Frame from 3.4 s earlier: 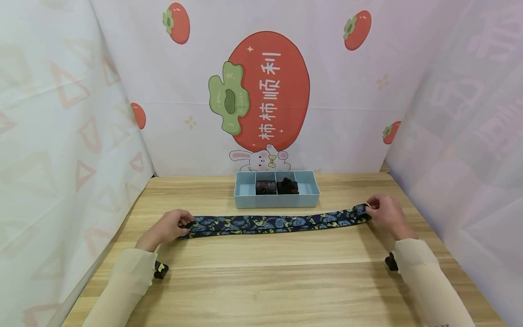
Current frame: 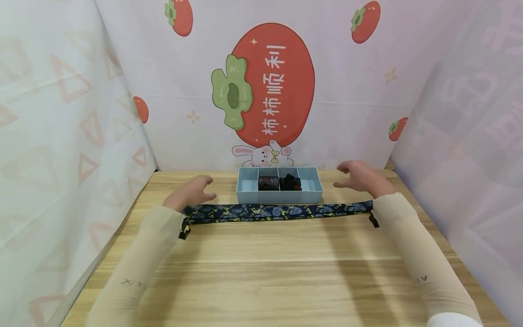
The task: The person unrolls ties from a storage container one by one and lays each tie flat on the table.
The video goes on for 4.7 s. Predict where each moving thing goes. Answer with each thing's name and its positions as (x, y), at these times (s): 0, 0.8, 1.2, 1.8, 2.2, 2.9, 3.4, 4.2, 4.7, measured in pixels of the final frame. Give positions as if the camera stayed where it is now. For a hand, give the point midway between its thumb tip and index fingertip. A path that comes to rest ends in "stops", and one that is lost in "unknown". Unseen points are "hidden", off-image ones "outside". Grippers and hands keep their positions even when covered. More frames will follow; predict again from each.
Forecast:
dark tie with red flowers: (290, 183) (290, 183) (288, 183) (286, 182) (287, 182) (292, 171) (305, 181) (300, 231) (297, 234)
left hand: (213, 188) (251, 179) (254, 180) unknown
right hand: (337, 178) (287, 180) (287, 183) (286, 182) (287, 182) (290, 167) (305, 177) (300, 226) (295, 233)

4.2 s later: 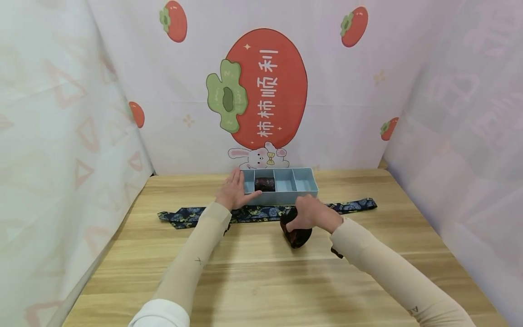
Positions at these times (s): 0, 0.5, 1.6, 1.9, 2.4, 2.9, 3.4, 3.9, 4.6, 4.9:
left hand: (251, 182) (251, 182) (263, 229) (273, 238) stops
right hand: (295, 225) (291, 232) (304, 233) (306, 232) (318, 233) (317, 221) (293, 226) (295, 233) (317, 228) (329, 227)

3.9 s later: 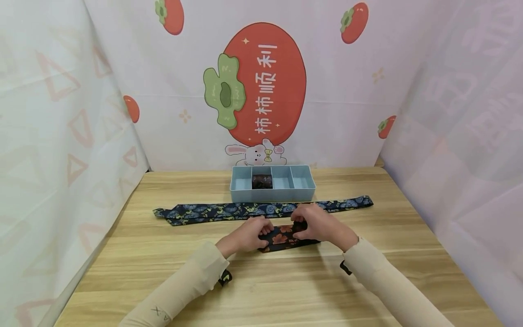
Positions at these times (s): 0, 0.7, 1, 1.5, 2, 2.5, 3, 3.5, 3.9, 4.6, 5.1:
dark tie with red flowers: (289, 235) (295, 234) (298, 233) (303, 233) (298, 235) (285, 237) (285, 236) (289, 236) stops
left hand: (271, 238) (272, 239) (272, 239) (271, 239) (265, 240) (250, 242) (248, 242) stops
right hand: (292, 230) (314, 226) (327, 225) (343, 225) (326, 223) (303, 230) (309, 229) (327, 223) (343, 223) (330, 227) (335, 227)

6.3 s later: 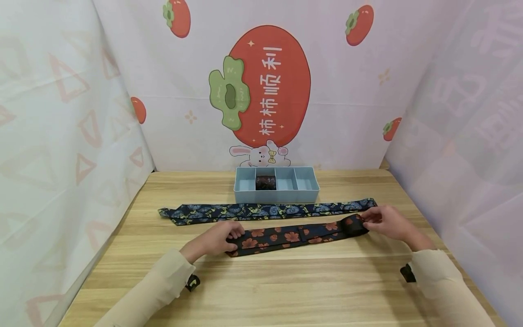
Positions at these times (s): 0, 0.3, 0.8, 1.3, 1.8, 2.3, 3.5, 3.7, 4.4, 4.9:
dark tie with red flowers: (297, 235) (297, 235) (295, 235) (295, 235) (296, 235) (297, 235) (291, 235) (290, 235) (285, 236) (284, 235)
left hand: (241, 243) (238, 243) (238, 243) (237, 243) (237, 243) (237, 243) (229, 242) (227, 243) (219, 244) (213, 245)
right hand: (364, 224) (360, 220) (342, 223) (346, 225) (352, 223) (359, 220) (356, 217) (352, 219) (356, 217) (365, 214)

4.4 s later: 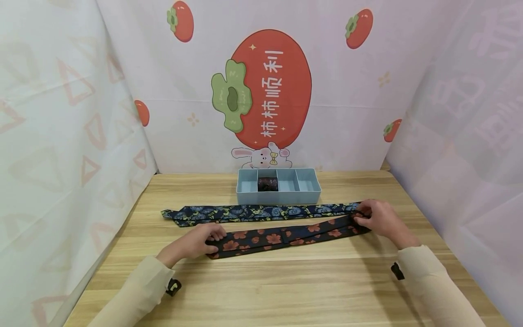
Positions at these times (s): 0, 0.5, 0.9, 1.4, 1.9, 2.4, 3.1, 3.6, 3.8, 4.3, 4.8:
left hand: (222, 244) (216, 245) (216, 245) (213, 245) (206, 245) (204, 246) (201, 244) (196, 244) stops
right hand: (358, 217) (367, 215) (362, 211) (357, 215) (361, 214) (360, 211) (366, 209) (378, 211) (376, 210) (369, 212) (386, 214)

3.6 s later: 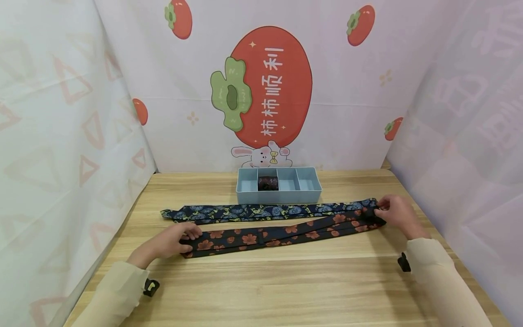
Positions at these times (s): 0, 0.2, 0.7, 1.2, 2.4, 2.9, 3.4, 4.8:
left hand: (196, 244) (196, 244) (196, 245) (193, 245) (191, 242) (189, 238) (202, 213) (250, 183)
right hand: (379, 211) (377, 209) (370, 211) (386, 213) (390, 222) (385, 218) (356, 188) (265, 185)

